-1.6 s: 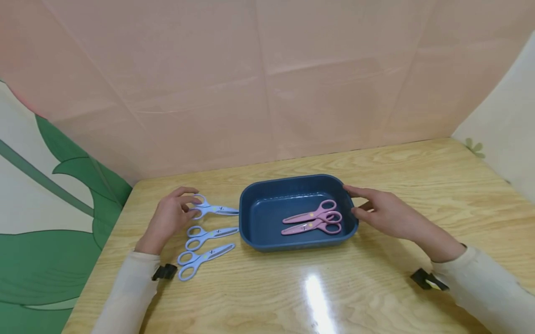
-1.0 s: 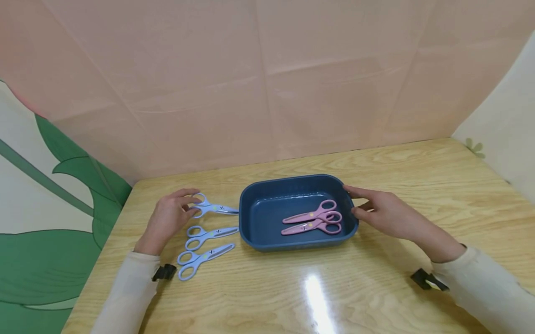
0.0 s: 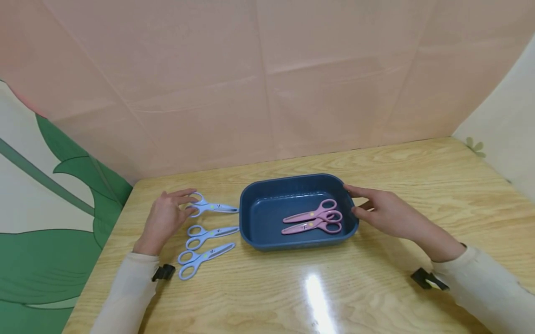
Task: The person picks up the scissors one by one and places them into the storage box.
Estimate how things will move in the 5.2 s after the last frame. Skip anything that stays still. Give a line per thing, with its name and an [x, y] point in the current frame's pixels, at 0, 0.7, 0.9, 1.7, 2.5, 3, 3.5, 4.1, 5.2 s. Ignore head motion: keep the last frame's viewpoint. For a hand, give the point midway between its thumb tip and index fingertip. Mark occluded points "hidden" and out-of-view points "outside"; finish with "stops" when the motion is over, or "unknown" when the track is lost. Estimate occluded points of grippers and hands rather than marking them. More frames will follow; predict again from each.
light blue scissors: [210, 207] [208, 203] [208, 202] [205, 200] [206, 200] [204, 197] [209, 199] [213, 202] [224, 205]
left hand: [207, 207] [205, 204] [205, 204] [200, 202] [201, 200] [198, 199] [203, 201] [208, 205] [219, 209]

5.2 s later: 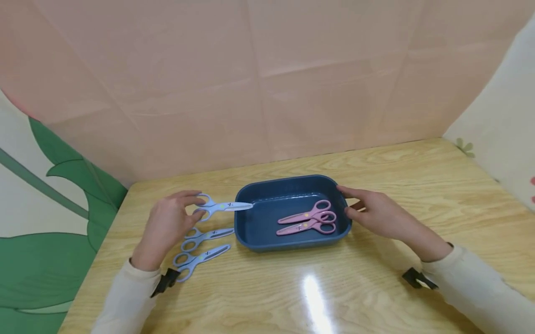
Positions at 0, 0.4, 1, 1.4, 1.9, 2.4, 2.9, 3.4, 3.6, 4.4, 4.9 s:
light blue scissors: [219, 207] [226, 207] [230, 208] [230, 207] [230, 207] [230, 208] [236, 209] [237, 209] [236, 209] [245, 211] [250, 210]
left hand: [214, 210] [221, 209] [226, 208] [225, 207] [223, 207] [224, 208] [230, 211] [232, 212] [233, 211] [243, 211] [248, 211]

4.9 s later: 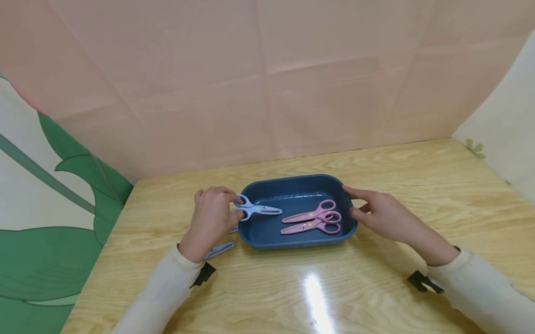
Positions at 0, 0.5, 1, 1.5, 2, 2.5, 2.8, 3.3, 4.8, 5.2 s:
light blue scissors: [254, 209] [261, 208] [268, 210] [271, 209] [274, 210] [274, 214] stops
light blue scissors: [233, 229] [233, 229] [233, 229] [233, 229] [233, 229] [233, 229] [233, 229] [233, 229] [233, 229] [210, 233]
left hand: [252, 209] [257, 210] [265, 209] [267, 209] [269, 209] [266, 206] [260, 205] [246, 205] [203, 229] [205, 234]

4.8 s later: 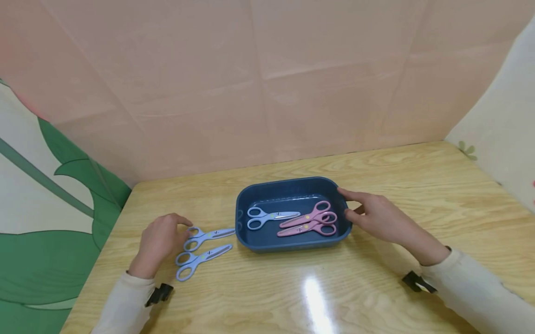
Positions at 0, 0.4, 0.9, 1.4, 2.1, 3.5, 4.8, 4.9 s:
light blue scissors: [207, 236] [208, 236] [208, 235] [208, 235] [209, 230] [215, 222] stops

